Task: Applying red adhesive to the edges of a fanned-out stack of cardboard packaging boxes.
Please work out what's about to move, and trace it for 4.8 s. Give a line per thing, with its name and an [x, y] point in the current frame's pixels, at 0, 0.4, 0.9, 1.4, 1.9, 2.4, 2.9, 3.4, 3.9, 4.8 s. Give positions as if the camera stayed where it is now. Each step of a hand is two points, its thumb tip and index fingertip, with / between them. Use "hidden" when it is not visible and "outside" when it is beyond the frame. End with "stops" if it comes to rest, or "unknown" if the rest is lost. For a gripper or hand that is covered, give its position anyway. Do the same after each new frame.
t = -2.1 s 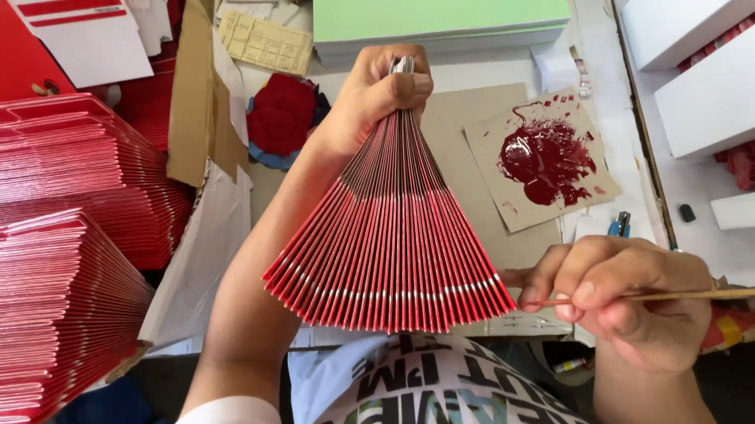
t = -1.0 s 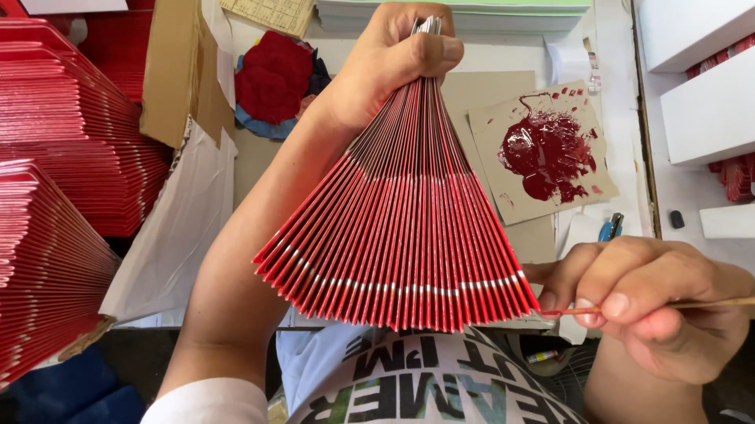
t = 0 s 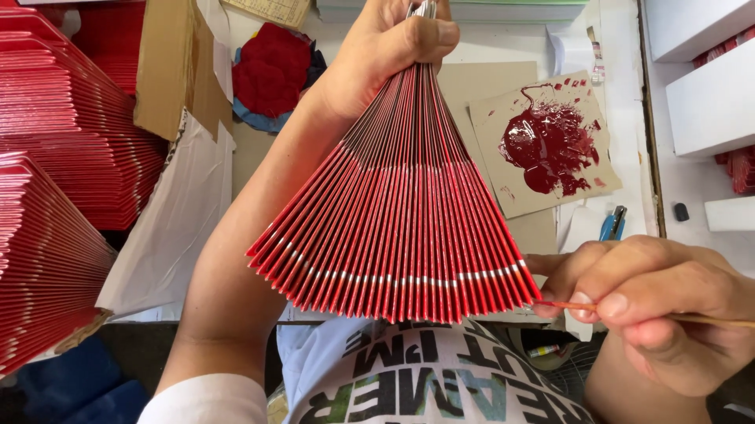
fanned stack of flat red cardboard boxes: [408, 180] [409, 181] [409, 179] [408, 181] [407, 179] [409, 179] [407, 177] [388, 188] [385, 188] [399, 190]
thin wooden applicator stick: [663, 316] [664, 320] [666, 320] [665, 323] [659, 335] [662, 337] [664, 334] [618, 179] [623, 185] [675, 343]
left hand: [447, 29]/[415, 47] [445, 29]/[419, 51] [446, 30]/[416, 49] [445, 29]/[415, 48] [444, 26]/[417, 44] [443, 22]/[419, 44] [442, 24]/[413, 45] [434, 33]/[426, 57] [434, 30]/[427, 59] [435, 39]/[419, 59]
right hand: [655, 327]/[607, 306] [656, 333]/[614, 312] [656, 328]/[613, 311] [644, 332]/[609, 310] [633, 339]/[603, 313] [632, 337]/[602, 311] [647, 333]/[615, 313] [591, 167]/[586, 170] [597, 172]/[593, 172] [711, 361]/[665, 331]

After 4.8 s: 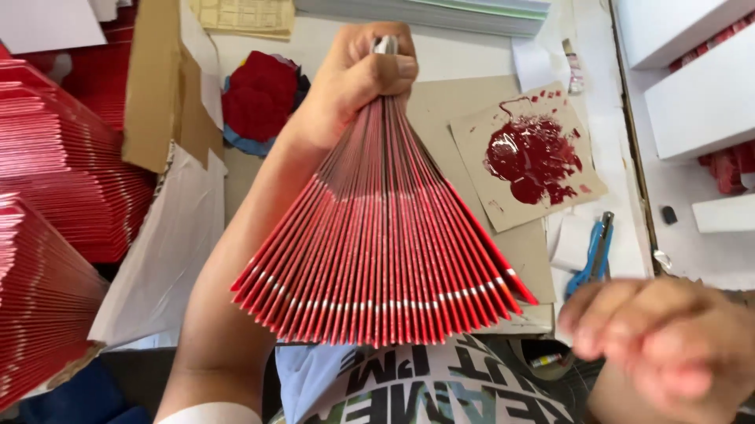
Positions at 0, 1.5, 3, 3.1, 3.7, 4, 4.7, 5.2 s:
thin wooden applicator stick: [661, 347] [630, 335] [630, 334] [629, 335] [623, 343] [619, 343] [617, 344] [613, 360]
left hand: [406, 62]/[393, 82] [403, 54]/[375, 77] [406, 62]/[372, 77] [405, 62]/[371, 77] [408, 61]/[371, 79] [409, 62]/[375, 79] [408, 62]/[372, 77] [406, 58]/[370, 74]
right hand: [696, 364]/[650, 336] [610, 345]/[575, 313] [604, 340]/[573, 315] [603, 341]/[572, 315] [604, 351]/[571, 318] [589, 343]/[564, 315] [589, 343]/[566, 318] [576, 355]/[554, 325]

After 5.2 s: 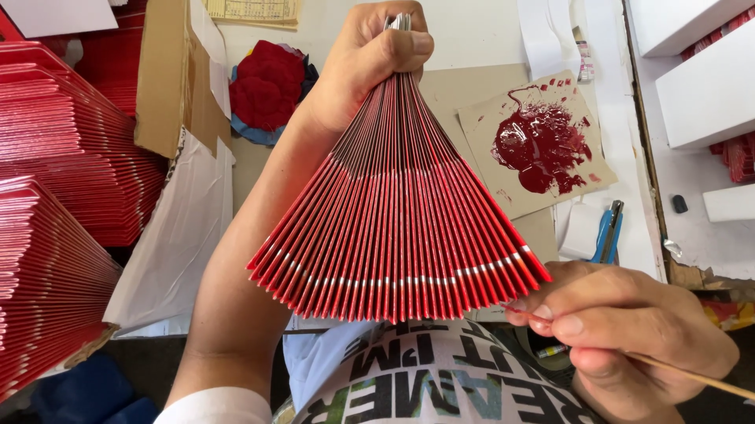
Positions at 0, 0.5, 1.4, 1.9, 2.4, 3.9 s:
fanned stack of flat red cardboard boxes: [396, 185] [396, 186] [395, 192] [389, 171] [395, 165] [398, 172]
thin wooden applicator stick: [629, 353] [628, 355] [625, 183] [607, 190] [634, 194] [637, 297]
left hand: [419, 36]/[382, 54] [416, 40]/[381, 56] [405, 39]/[397, 62] [386, 4]/[358, 36] [387, 15]/[377, 37] [386, 16]/[378, 45]
right hand: [589, 347]/[567, 315] [578, 343]/[563, 316] [599, 167]/[593, 172] [586, 179]/[582, 183] [609, 176]/[599, 183] [611, 299]/[584, 273]

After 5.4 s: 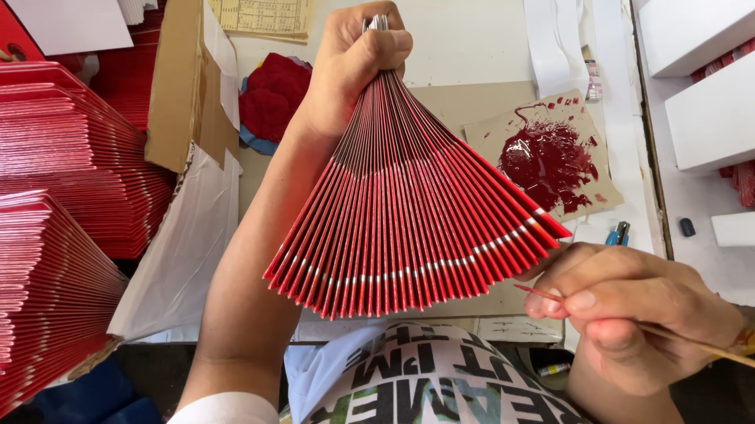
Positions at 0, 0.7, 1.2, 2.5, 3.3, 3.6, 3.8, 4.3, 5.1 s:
fanned stack of flat red cardboard boxes: [396, 181] [400, 178] [401, 178] [400, 176] [396, 174] [394, 174] [395, 174] [395, 173] [364, 189]
thin wooden applicator stick: [639, 325] [635, 319] [634, 319] [629, 322] [626, 333] [626, 336] [625, 339] [625, 333] [723, 270]
right hand: [613, 327]/[585, 293] [596, 313]/[577, 287] [596, 314]/[577, 290] [580, 314]/[564, 287] [572, 325]/[552, 292] [568, 327]/[551, 297] [568, 325]/[550, 294] [566, 325]/[549, 296] [649, 236]/[636, 227]

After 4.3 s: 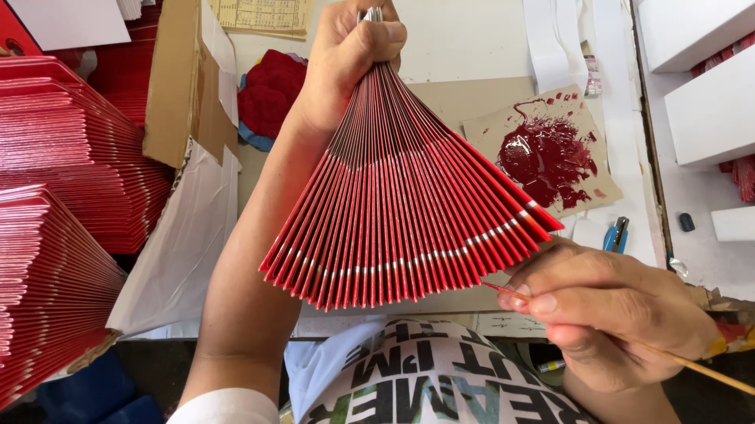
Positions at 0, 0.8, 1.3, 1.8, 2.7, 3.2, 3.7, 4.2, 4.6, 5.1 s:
fanned stack of flat red cardboard boxes: [392, 173] [361, 189] [360, 196] [362, 192] [409, 181] stops
thin wooden applicator stick: [621, 337] [726, 270] [624, 210] [624, 211] [616, 369] [611, 352] [610, 351] [601, 356] stops
left hand: [378, 22]/[371, 48] [373, 33]/[372, 57] [381, 41]/[382, 64] [379, 36]/[383, 58] [397, 37]/[386, 67] [390, 36]/[381, 63] [391, 34]/[383, 63] [388, 32]/[377, 61] stops
right hand: [561, 329]/[545, 298] [649, 235]/[636, 226] [599, 190]/[594, 198] [598, 192]/[591, 197] [578, 374]/[552, 333] [565, 341]/[555, 311] [561, 338]/[552, 312] [548, 346]/[538, 315] stops

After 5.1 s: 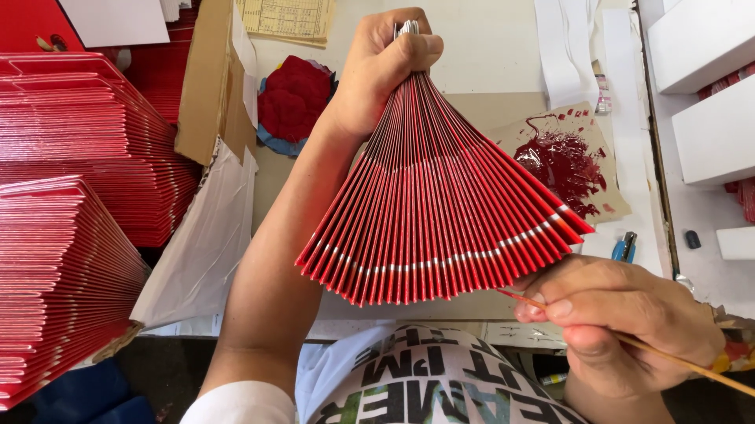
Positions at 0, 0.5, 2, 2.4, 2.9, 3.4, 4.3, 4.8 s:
thin wooden applicator stick: [626, 339] [619, 345] [609, 354] [632, 335] [615, 349] [611, 345] [610, 352] [603, 353]
right hand: [577, 327]/[563, 302] [569, 333]/[555, 300] [547, 337]/[544, 310] [612, 341]/[581, 305] [585, 351]/[559, 311] [573, 337]/[550, 305] [570, 350]/[547, 311] [556, 353]/[541, 310]

